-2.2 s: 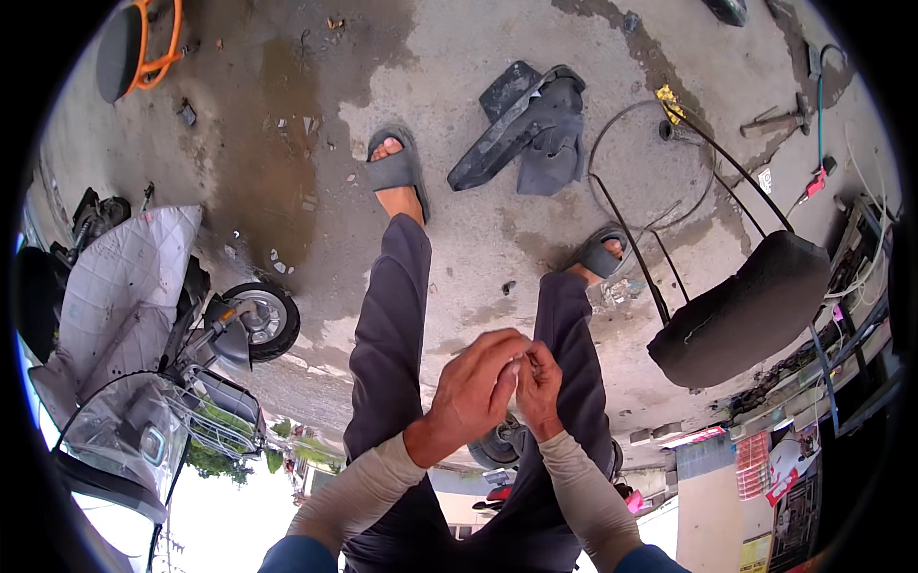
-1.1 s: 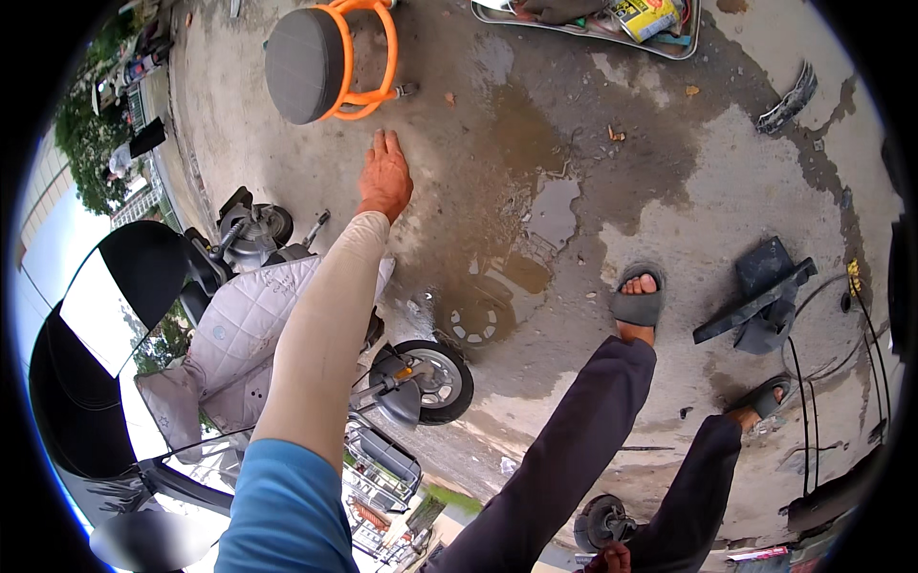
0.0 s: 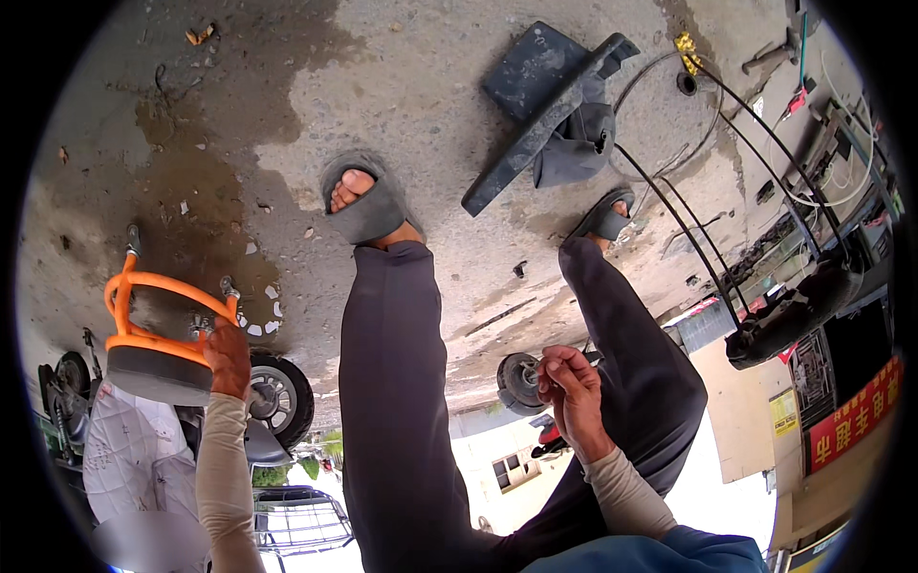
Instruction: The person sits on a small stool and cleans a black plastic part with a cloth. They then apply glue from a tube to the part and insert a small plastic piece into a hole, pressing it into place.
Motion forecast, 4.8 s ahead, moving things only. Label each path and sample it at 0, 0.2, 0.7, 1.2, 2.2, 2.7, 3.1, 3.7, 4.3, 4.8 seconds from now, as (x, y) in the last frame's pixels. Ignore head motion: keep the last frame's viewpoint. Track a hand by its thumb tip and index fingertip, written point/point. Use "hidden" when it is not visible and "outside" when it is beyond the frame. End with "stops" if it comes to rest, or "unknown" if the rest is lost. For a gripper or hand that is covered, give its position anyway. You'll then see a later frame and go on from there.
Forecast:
orange stool with gray seat: (169, 337) (275, 360) (468, 347) (503, 319) (495, 307) (487, 295) (483, 292) (465, 308) (460, 295) hidden
small black plastic pipe fitting: (521, 268) (521, 268) (521, 268) (521, 268) (521, 268) (521, 268) (521, 268) (521, 268) (542, 250) (572, 224)
left hand: (230, 334)/(225, 327) (329, 350)/(319, 345) (431, 319)/(428, 315) (400, 274)/(400, 265) (398, 269)/(395, 255) (392, 269)/(391, 255) (393, 270)/(391, 256) (394, 312)/(393, 298) (376, 327)/(374, 314) (364, 297)/(359, 275)
right hand: (553, 363)/(549, 354) (534, 313)/(536, 304) (501, 265)/(512, 261) (499, 240)/(499, 236) (473, 201)/(482, 195) (473, 200)/(482, 189) (474, 206)/(477, 191) (498, 240)/(502, 243) (468, 243)/(473, 241) (549, 209)/(557, 190)

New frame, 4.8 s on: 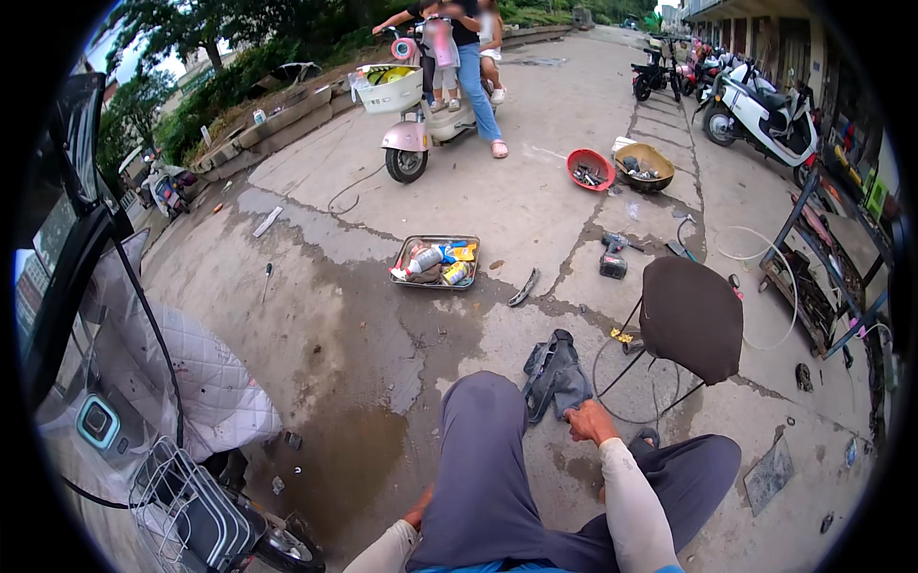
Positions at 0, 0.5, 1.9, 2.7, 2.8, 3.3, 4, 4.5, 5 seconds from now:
small black plastic pipe fitting: (568, 415) (623, 358) (726, 307) (711, 314) (702, 316) (644, 327) (629, 331) (613, 348) hidden
gray cloth: (568, 380) (568, 380) (568, 380) (569, 384) (568, 378) (613, 391) (605, 340) (611, 358) (609, 366)
left hand: (438, 493)/(441, 488) (478, 517)/(484, 507) (541, 455)/(545, 437) (574, 421)/(574, 418) (582, 419)/(581, 416) (584, 327)/(587, 330) (605, 327)/(600, 317) (613, 328)/(605, 326) (613, 330)/(610, 326)
right hand: (561, 424)/(570, 427) (613, 358)/(620, 370) (726, 303)/(709, 298) (704, 325)/(706, 312) (698, 325)/(698, 312) (636, 336)/(636, 325) (619, 340)/(614, 340) (608, 362)/(615, 349) (622, 355)/(623, 340)

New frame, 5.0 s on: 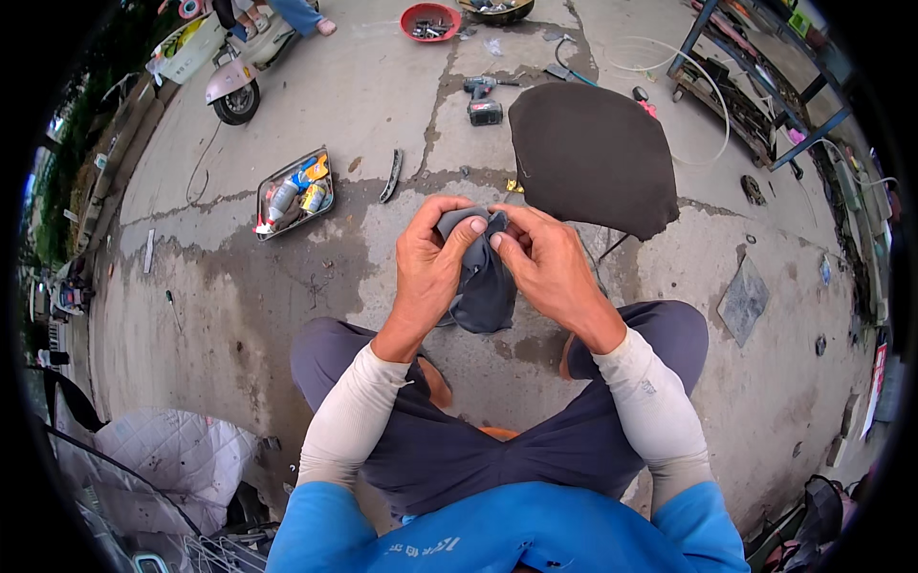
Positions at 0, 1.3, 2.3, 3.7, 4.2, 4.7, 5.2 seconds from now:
small black plastic pipe fitting: hidden (534, 208) (536, 221) (538, 240) (486, 215) (448, 235) (440, 247)
gray cloth: (480, 275) (496, 251) (499, 246) (482, 236) (482, 258) (488, 276) (465, 253)
left hand: (475, 217)/(471, 211) (319, 150)/(233, 68) (384, 476)/(394, 481) (386, 403)/(404, 403) (337, 372)/(312, 337) (463, 254)/(452, 208) (452, 261)/(440, 214)
right hand: (500, 245)/(496, 221) (550, 204)/(525, 206) (553, 216)/(527, 215) (549, 236)/(523, 237) (489, 222)/(477, 232) (479, 245)/(473, 240) (454, 249)/(464, 216)

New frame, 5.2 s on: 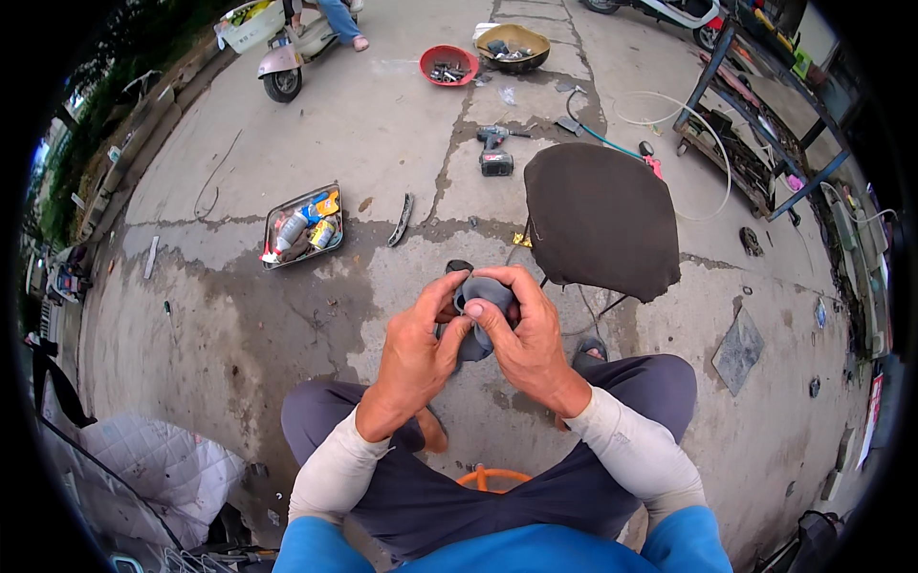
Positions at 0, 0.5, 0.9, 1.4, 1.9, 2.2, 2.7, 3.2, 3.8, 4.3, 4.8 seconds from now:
small black plastic pipe fitting: (456, 302) (459, 283) (469, 302) (472, 295) (466, 291) (465, 306) (459, 304) (468, 299) (469, 300) (485, 270) (552, 206)
gray cloth: (482, 312) (512, 313) (499, 310) (502, 318) (504, 326) (489, 324) (488, 330) (495, 333) (494, 327) (501, 329) (506, 344)
left hand: (467, 316)/(458, 270) (465, 311)/(451, 268) (468, 321)/(462, 278) (468, 314)/(465, 282) (467, 303)/(458, 285) (476, 314)/(466, 299) (463, 307)/(454, 292) (475, 313)/(465, 295) (473, 314)/(464, 296) (478, 289)/(464, 260) (549, 223)/(549, 197)
right hand: (471, 306)/(482, 275) (513, 268)/(510, 263) (507, 252)/(506, 244) (497, 267)/(490, 266) (494, 282)/(492, 277) (483, 288)/(486, 282) (477, 295)/(484, 286) (486, 291)/(480, 278) (482, 284)/(480, 276) (514, 254)/(503, 250) (517, 304)/(508, 296)

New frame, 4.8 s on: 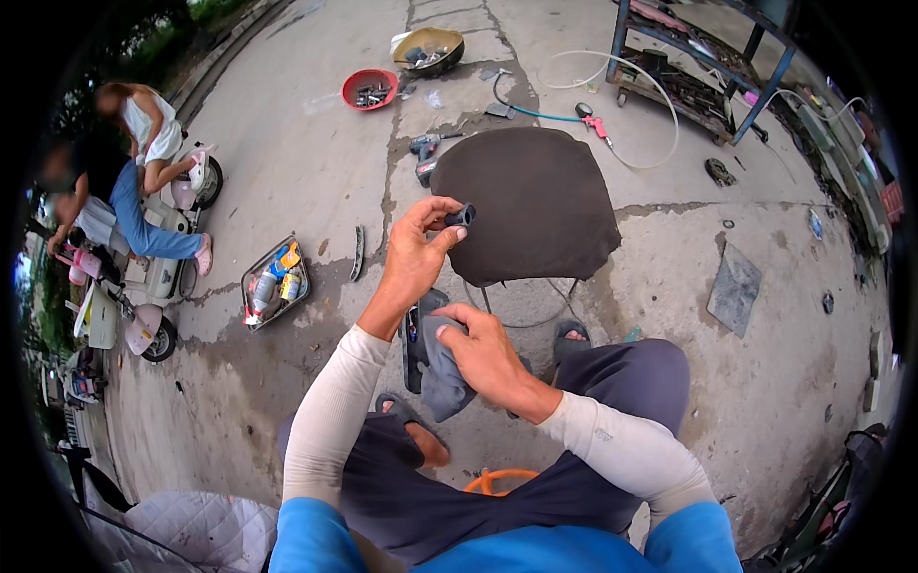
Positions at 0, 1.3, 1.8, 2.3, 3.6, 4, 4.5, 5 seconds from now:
small black plastic pipe fitting: (460, 216) (486, 219) stops
gray cloth: (445, 365) (495, 363) (503, 381) (510, 388) (423, 404) (432, 403) (415, 404) (427, 398)
large black plastic housing: (415, 341) (430, 337) (425, 303) (417, 315) (366, 283) (375, 275) (352, 284) (360, 293)
left hand: (463, 233)/(458, 207) (423, 363)/(408, 356) (417, 338)/(415, 334) (410, 341)/(408, 338) (371, 349)/(359, 343) (385, 344)/(364, 336) (368, 348)/(347, 342) (382, 353)/(356, 345)
right hand: (442, 326)/(438, 318) (468, 400)/(467, 384) (454, 429)/(455, 421) (453, 441)/(453, 434) (392, 370)/(386, 363) (399, 344)/(388, 334) (392, 358)/(382, 353) (404, 359)/(396, 354)

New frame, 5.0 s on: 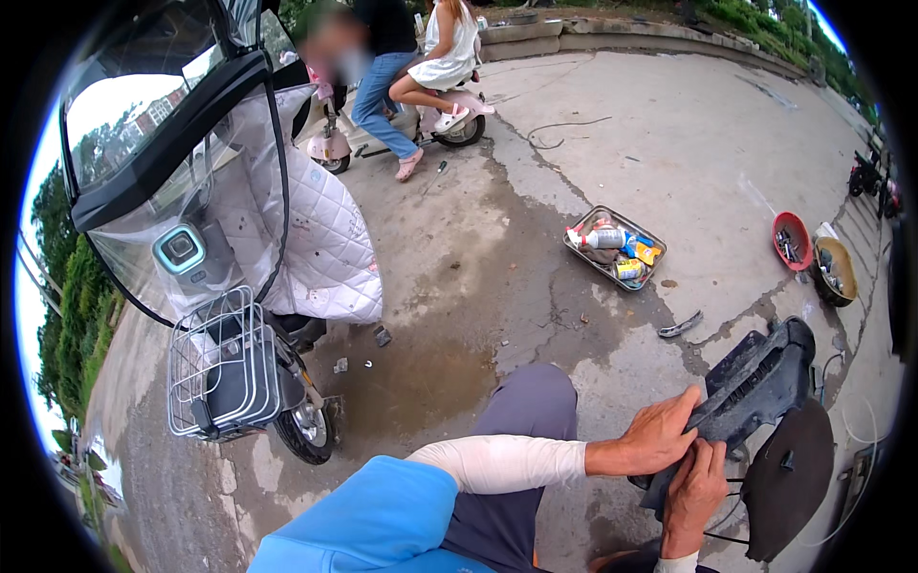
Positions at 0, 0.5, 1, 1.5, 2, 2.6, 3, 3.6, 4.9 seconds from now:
gray cloth: (663, 484) (656, 456) (716, 484) (663, 487) (721, 486) (705, 456) (695, 449) (662, 503) (652, 486)
large black plastic housing: (746, 394) (730, 352) (741, 369) (742, 378) (747, 362) (733, 340) (740, 339) (735, 332) (696, 359)
left hand: (690, 427)/(690, 401) (672, 382)/(670, 372) (683, 397)/(684, 386) (682, 405)/(685, 397) (688, 395)/(685, 386) (688, 383)/(685, 374) (687, 388)/(691, 375) (689, 382)/(688, 371) (672, 363)/(666, 353)
right hand: (693, 450)/(697, 442) (672, 448)/(676, 437) (687, 445)/(696, 437) (682, 445)/(693, 435) (693, 444)/(701, 438) (720, 440)/(733, 428) (712, 434)/(720, 429) (692, 420)/(701, 416) (675, 465)/(680, 451)

